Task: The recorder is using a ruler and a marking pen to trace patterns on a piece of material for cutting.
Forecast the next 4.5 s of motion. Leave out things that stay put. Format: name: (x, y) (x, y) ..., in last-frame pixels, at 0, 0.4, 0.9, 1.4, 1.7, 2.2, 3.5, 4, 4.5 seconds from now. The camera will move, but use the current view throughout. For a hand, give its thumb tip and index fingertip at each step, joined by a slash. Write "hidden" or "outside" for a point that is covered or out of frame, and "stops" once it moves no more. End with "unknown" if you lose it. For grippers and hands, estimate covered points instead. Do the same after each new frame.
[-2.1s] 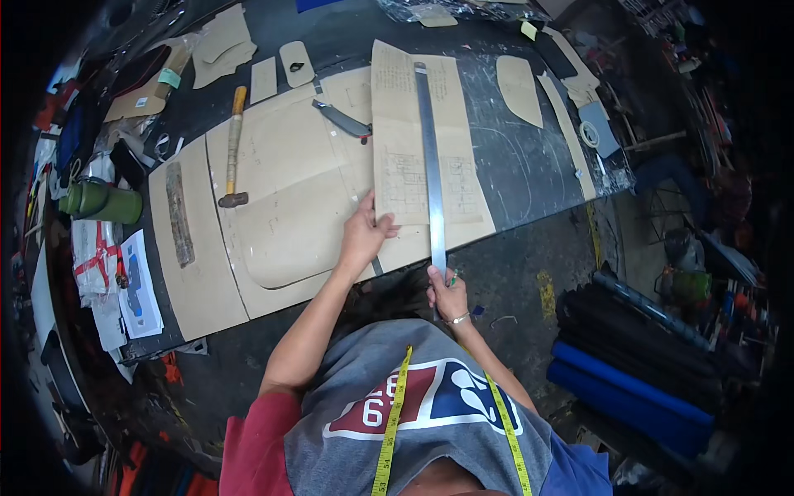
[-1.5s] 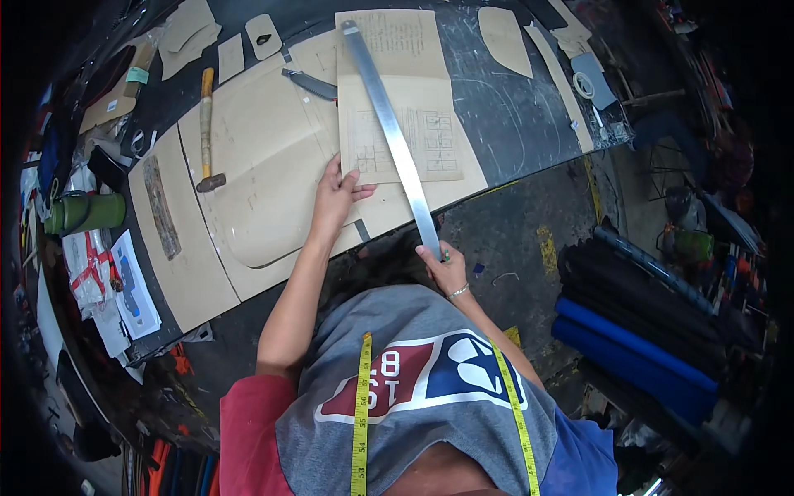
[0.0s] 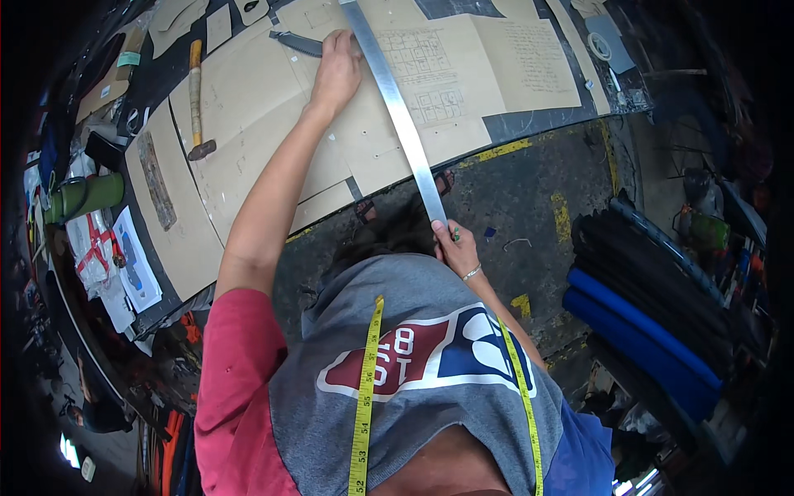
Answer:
long steel ruler: (397, 109) (391, 127) (393, 127) (392, 124) (386, 123) (394, 116) stops
green pencil: (454, 234) (442, 222) (423, 117) (418, 115) (459, 114) (477, 119) (466, 119) stops
left hand: (366, 53)/(358, 29) (394, 115)/(384, 68) (392, 117)/(385, 61) (392, 114)/(387, 58) (386, 115)/(381, 59) (390, 115)/(382, 59) (408, 97)/(398, 62) stops
right hand: (439, 221)/(441, 241) (433, 207)/(435, 224) (414, 109)/(417, 107) (407, 111)/(413, 109) (450, 104)/(453, 100) (477, 108)/(482, 94) (463, 117)/(464, 103) stops

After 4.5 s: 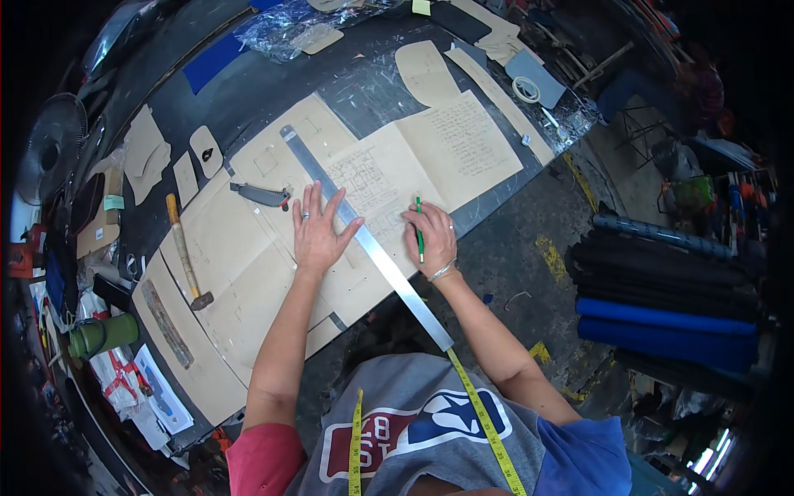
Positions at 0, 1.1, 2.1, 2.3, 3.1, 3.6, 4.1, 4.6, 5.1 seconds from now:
green pencil: (419, 229) (444, 102) (444, 100) (444, 100) (445, 98) (442, 99) (443, 97) (444, 98) hidden
right hand: (416, 227)/(413, 214) (435, 98)/(451, 86) unknown

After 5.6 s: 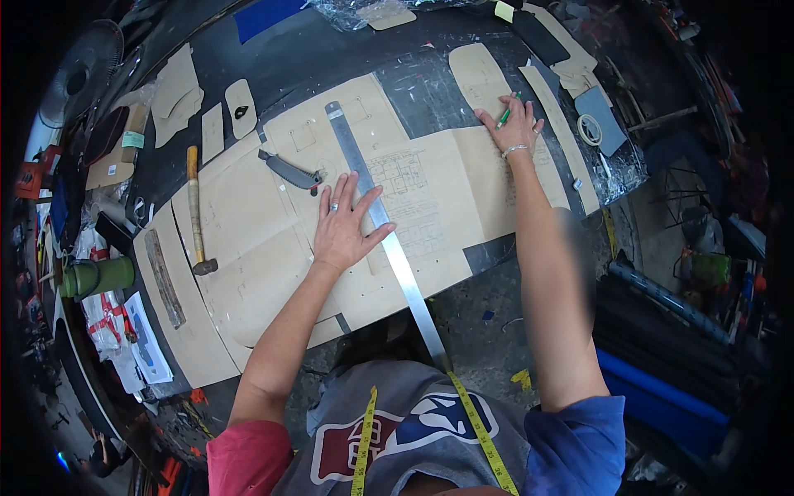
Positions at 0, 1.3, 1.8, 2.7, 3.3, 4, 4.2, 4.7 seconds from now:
long steel ruler: (387, 234) (387, 234) (387, 234) (387, 234) (387, 234) (387, 234) (384, 242) (413, 216)
green pencil: hidden (506, 114) (510, 111) (509, 110) (516, 249) (472, 243) (456, 292) (461, 337)

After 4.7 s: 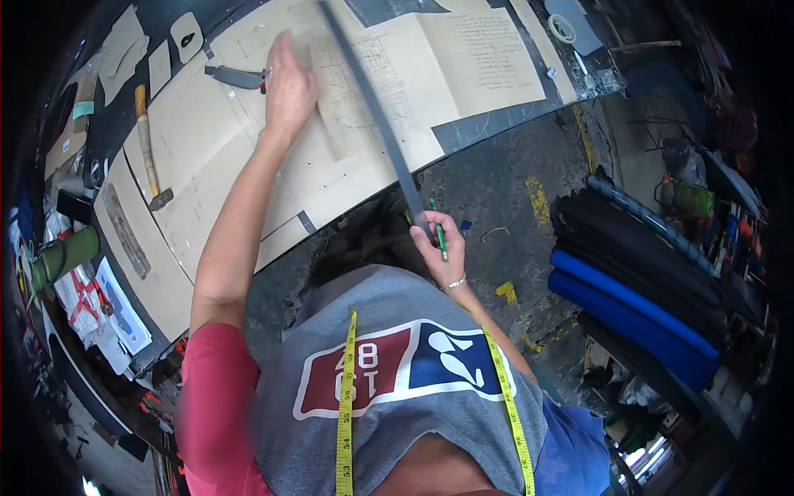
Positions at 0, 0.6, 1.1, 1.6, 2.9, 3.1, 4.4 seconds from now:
long steel ruler: (375, 109) (429, 116) (397, 108) (363, 146) (381, 142) (376, 138) (373, 134)
green pencil: (439, 232) (454, 235) (432, 230) (436, 225) (407, 125) (443, 155) (330, 432)
folded brown paper sheet with sketches and notes: (429, 72) (461, 72) (329, 68) (335, 81) stops
left hand: (301, 68)/(291, 29) (360, 45)/(358, 33) (311, 176)/(300, 156) (366, 151)/(355, 98) (384, 148)/(361, 72) (382, 148)/(359, 74) (318, 201)/(301, 158)
right hand: (416, 231)/(427, 219) (435, 229)/(448, 222) (408, 229)/(423, 214) (433, 219)/(428, 202) (402, 123)/(406, 121) (436, 147)/(434, 148) (380, 474)/(354, 480)

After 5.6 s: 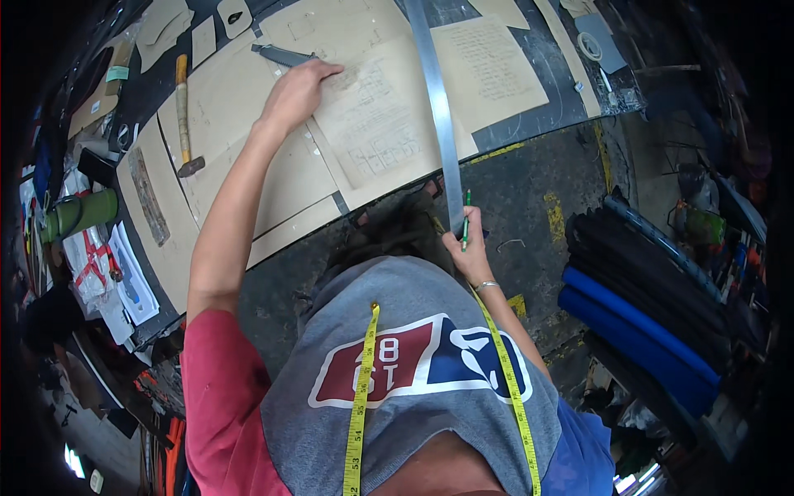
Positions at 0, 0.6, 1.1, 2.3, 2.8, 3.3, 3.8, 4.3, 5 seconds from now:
long steel ruler: (439, 105) (427, 111) (417, 124) (418, 152) (417, 153) (407, 137) (410, 143) (416, 161) (413, 160)
green pencil: (466, 219) (459, 216) (451, 214) (460, 143) (449, 145) (458, 158) (469, 134) (451, 151) (451, 153)
folded brown paper sheet with sketches and notes: (428, 97) (442, 97) stops
gray utility knife: (284, 56) (284, 56) (271, 66) (278, 68) stops
left hand: (316, 81)/(341, 65) (336, 72)/(355, 55) (347, 83)/(346, 57) (422, 159)/(418, 96) (422, 158)/(417, 97) (423, 165)/(411, 106) stops
right hand: (451, 233)/(462, 214) (441, 229)/(454, 205) (435, 232)/(448, 195) (445, 132)/(448, 134) (433, 136)/(439, 135) (442, 149)/(446, 153) (453, 124)/(459, 121) (429, 137)/(436, 138) (429, 140)/(435, 141)

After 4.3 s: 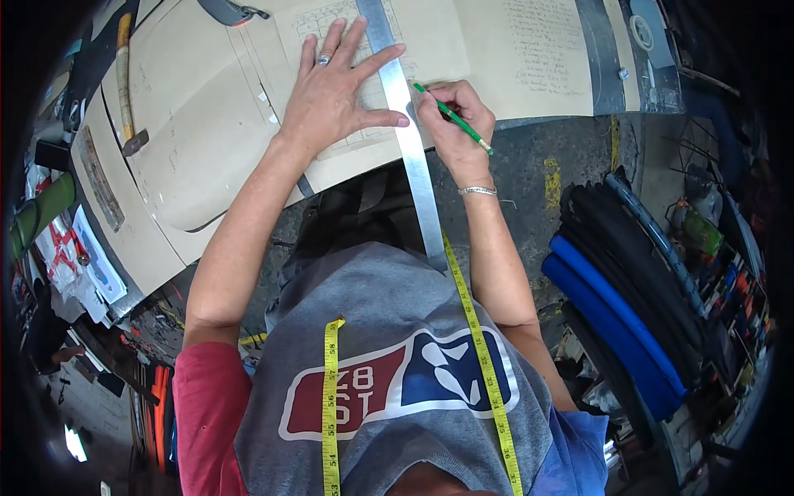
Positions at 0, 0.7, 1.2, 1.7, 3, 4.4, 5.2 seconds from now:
long steel ruler: (406, 124) (402, 123) (400, 123) hidden hidden hidden (371, 118)
right hand: (427, 97)/(436, 99) (426, 101)/(434, 103) (436, 95)/(447, 98) (416, 97)/(425, 97) (408, 97)/(417, 96) stops

